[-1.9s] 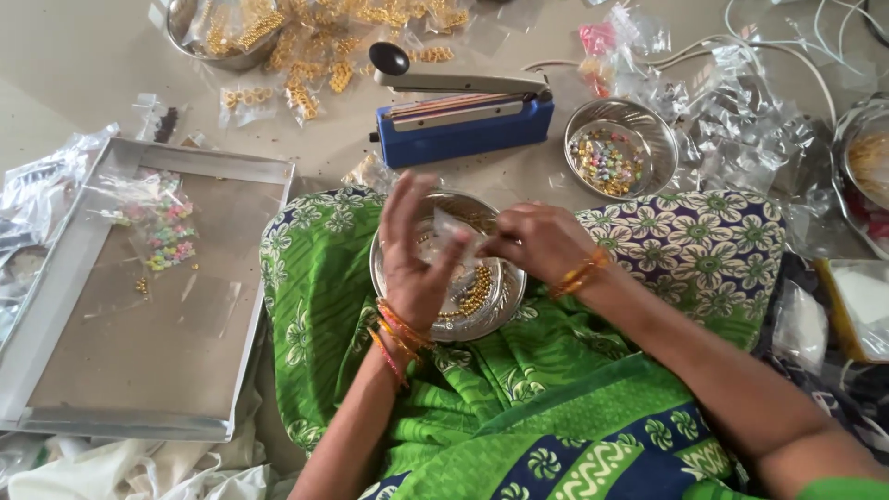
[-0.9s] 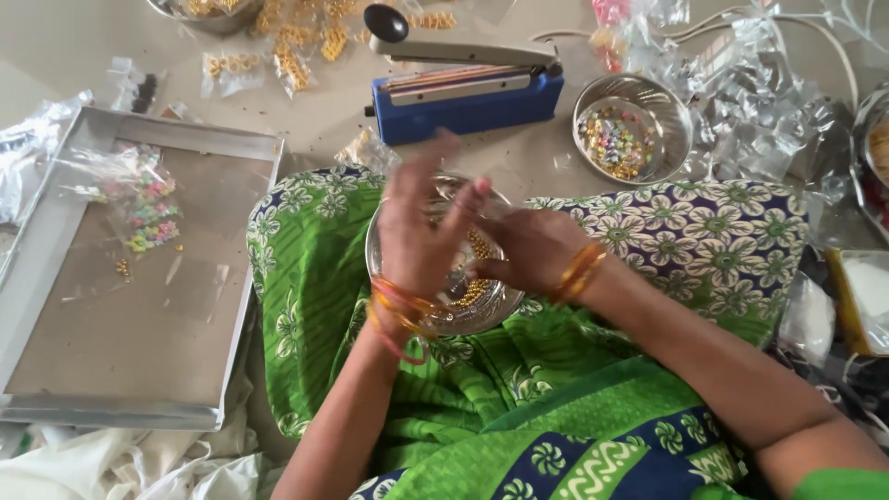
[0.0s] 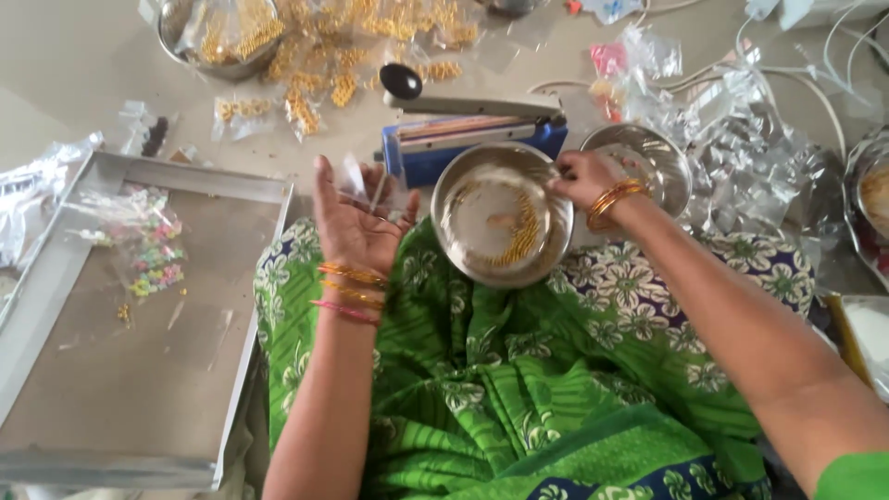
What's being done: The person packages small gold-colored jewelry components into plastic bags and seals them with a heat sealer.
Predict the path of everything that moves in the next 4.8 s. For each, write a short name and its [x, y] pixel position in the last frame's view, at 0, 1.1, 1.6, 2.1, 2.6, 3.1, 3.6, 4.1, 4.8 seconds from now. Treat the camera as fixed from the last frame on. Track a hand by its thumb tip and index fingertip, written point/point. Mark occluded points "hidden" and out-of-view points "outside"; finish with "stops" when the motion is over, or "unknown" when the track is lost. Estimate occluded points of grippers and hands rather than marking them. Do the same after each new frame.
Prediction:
small clear plastic bag: [371, 192] [415, 211] [421, 210] [418, 199] [415, 198] [421, 198] [427, 203] [424, 202] [410, 199]
left hand: [314, 163]/[356, 172] [385, 186]/[414, 190] [389, 195]/[417, 192] [382, 188]/[412, 186] [369, 193]/[402, 193] [375, 190]/[407, 191] [386, 190]/[416, 196] [392, 190]/[427, 202] [363, 192]/[404, 203]
right hand: [545, 188]/[551, 173] [537, 182]/[540, 181] [512, 194]/[511, 186] [523, 215]/[518, 212] [508, 212]/[502, 202] [469, 225]/[459, 226] [474, 200]/[475, 198] [464, 180]/[454, 172] [519, 195]/[506, 193]

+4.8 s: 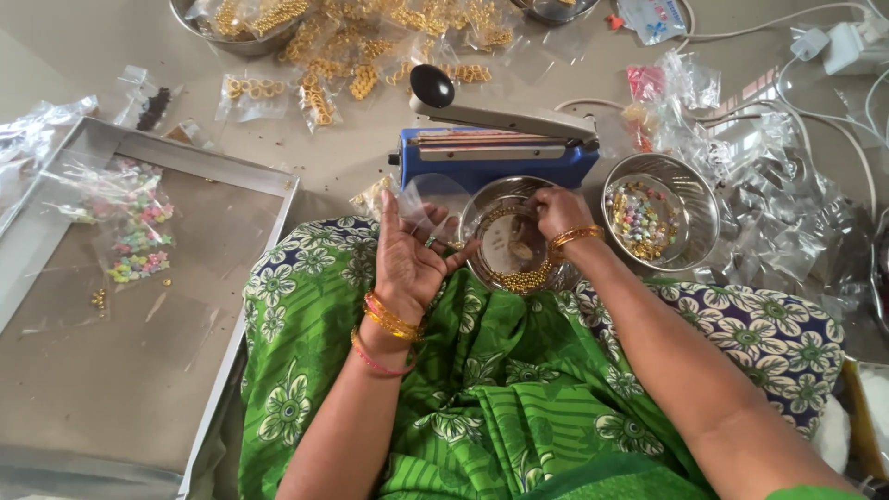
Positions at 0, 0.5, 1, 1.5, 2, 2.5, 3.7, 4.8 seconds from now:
small clear plastic bag: [433, 207] [444, 207] [450, 210] [442, 206] [439, 195] [442, 194] [456, 198] [457, 195]
left hand: [383, 193]/[426, 210] [388, 196]/[432, 207] [402, 194]/[435, 214] [401, 194]/[441, 208] [398, 205]/[433, 203] [401, 203]/[434, 200] [417, 203]/[450, 212] [420, 201]/[449, 206]
right hand: [545, 209]/[530, 206] [513, 222]/[496, 213] [507, 231]/[498, 214] [512, 215]/[512, 207] [512, 218]/[505, 209] [503, 219]/[498, 205] [511, 204]/[510, 205] [497, 237]/[494, 231]

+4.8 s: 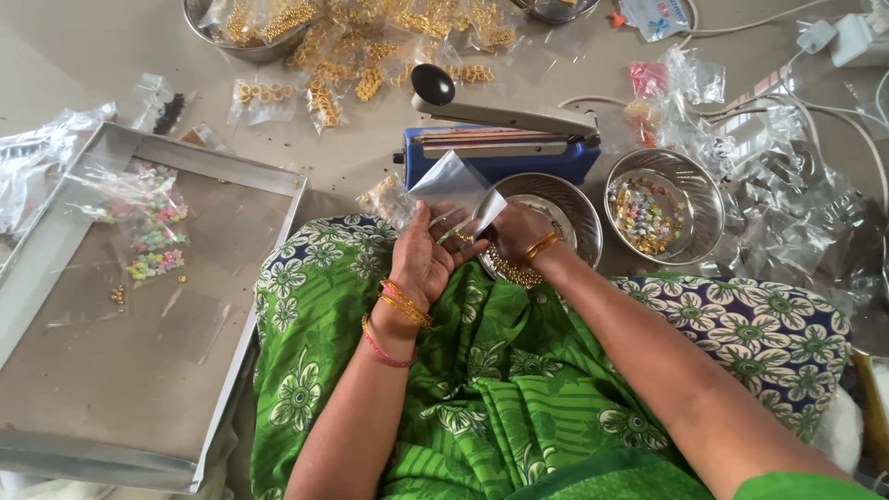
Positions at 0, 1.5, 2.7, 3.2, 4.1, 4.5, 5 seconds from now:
right hand: [497, 238]/[494, 232] [518, 225]/[507, 212] [499, 235]/[487, 225] [514, 222]/[520, 212] [518, 218]/[517, 204] [516, 232]/[511, 222] [516, 169]/[520, 160]

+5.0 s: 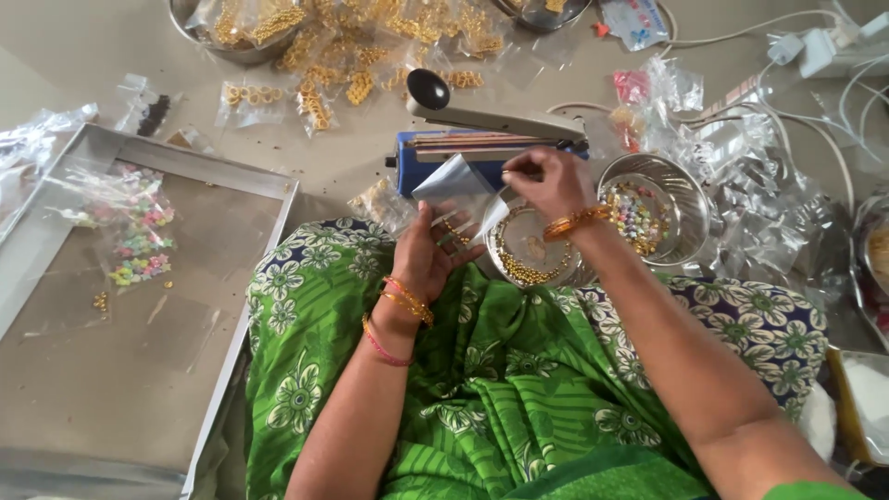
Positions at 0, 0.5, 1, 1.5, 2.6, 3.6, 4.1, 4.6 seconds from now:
right hand: [511, 173]/[515, 165] [526, 220]/[522, 213] [515, 235]/[515, 222] [520, 228]/[518, 218] [544, 173]/[539, 169] [541, 213]/[529, 197] [524, 274]/[514, 275] [543, 255]/[532, 253]

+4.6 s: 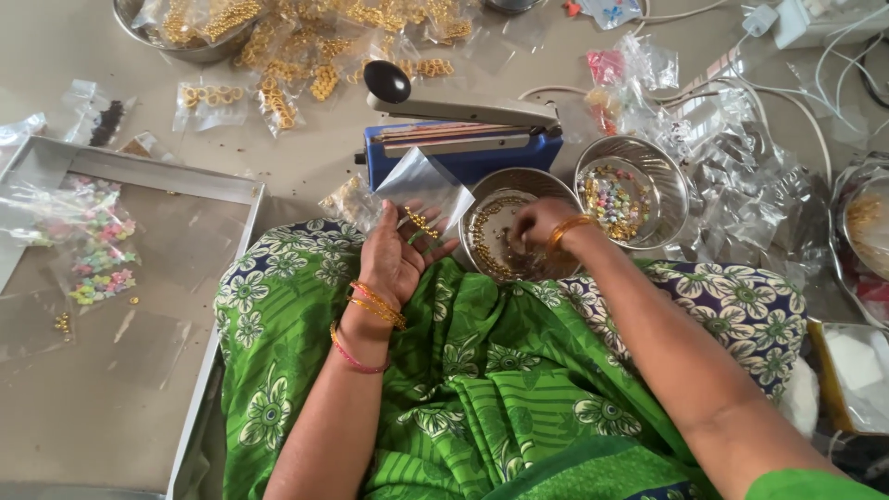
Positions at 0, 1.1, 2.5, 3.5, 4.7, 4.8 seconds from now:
right hand: [523, 244]/[512, 241] [541, 170]/[559, 161] [504, 203]/[495, 194] [464, 182]/[462, 173] [537, 238]/[527, 230] [538, 235]/[527, 229]

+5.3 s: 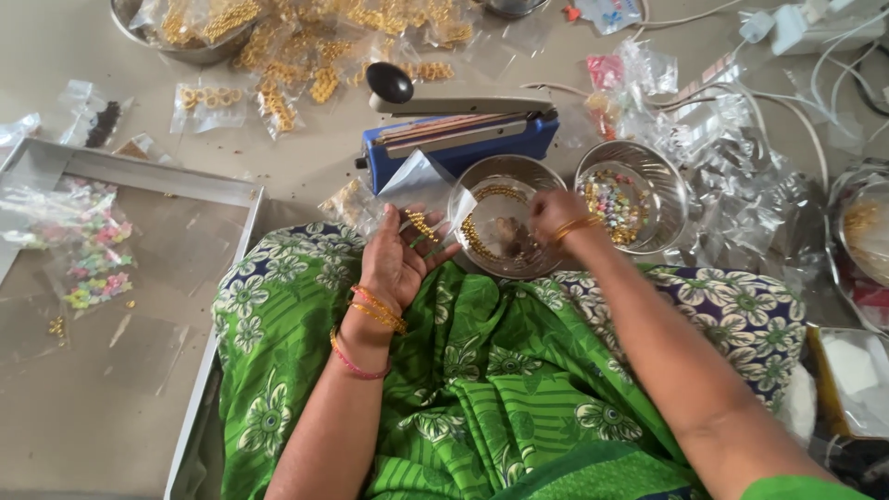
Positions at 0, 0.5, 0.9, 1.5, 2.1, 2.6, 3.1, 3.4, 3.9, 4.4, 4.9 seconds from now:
small clear plastic bag: [425, 197] [427, 194] [430, 197] [446, 203] [443, 203] [442, 202] [439, 200] [440, 199] [441, 198] [430, 192] [430, 194]
left hand: [388, 207]/[418, 210] [389, 206]/[420, 209] [391, 205]/[422, 210] [407, 206]/[438, 213] [403, 208]/[434, 215] [401, 207]/[434, 213] [399, 206]/[430, 213] [399, 205]/[430, 211] [400, 205]/[432, 210] [389, 203]/[422, 207] [392, 205]/[424, 207]
right hand: [534, 222]/[533, 217] [535, 247]/[531, 242] [532, 235]/[524, 225] [468, 189]/[468, 179] [546, 220]/[534, 218] [543, 221]/[529, 216] [526, 204]/[525, 195] [513, 193]/[514, 183] [476, 173]/[477, 168] [482, 227]/[474, 229] [479, 230]/[478, 223]

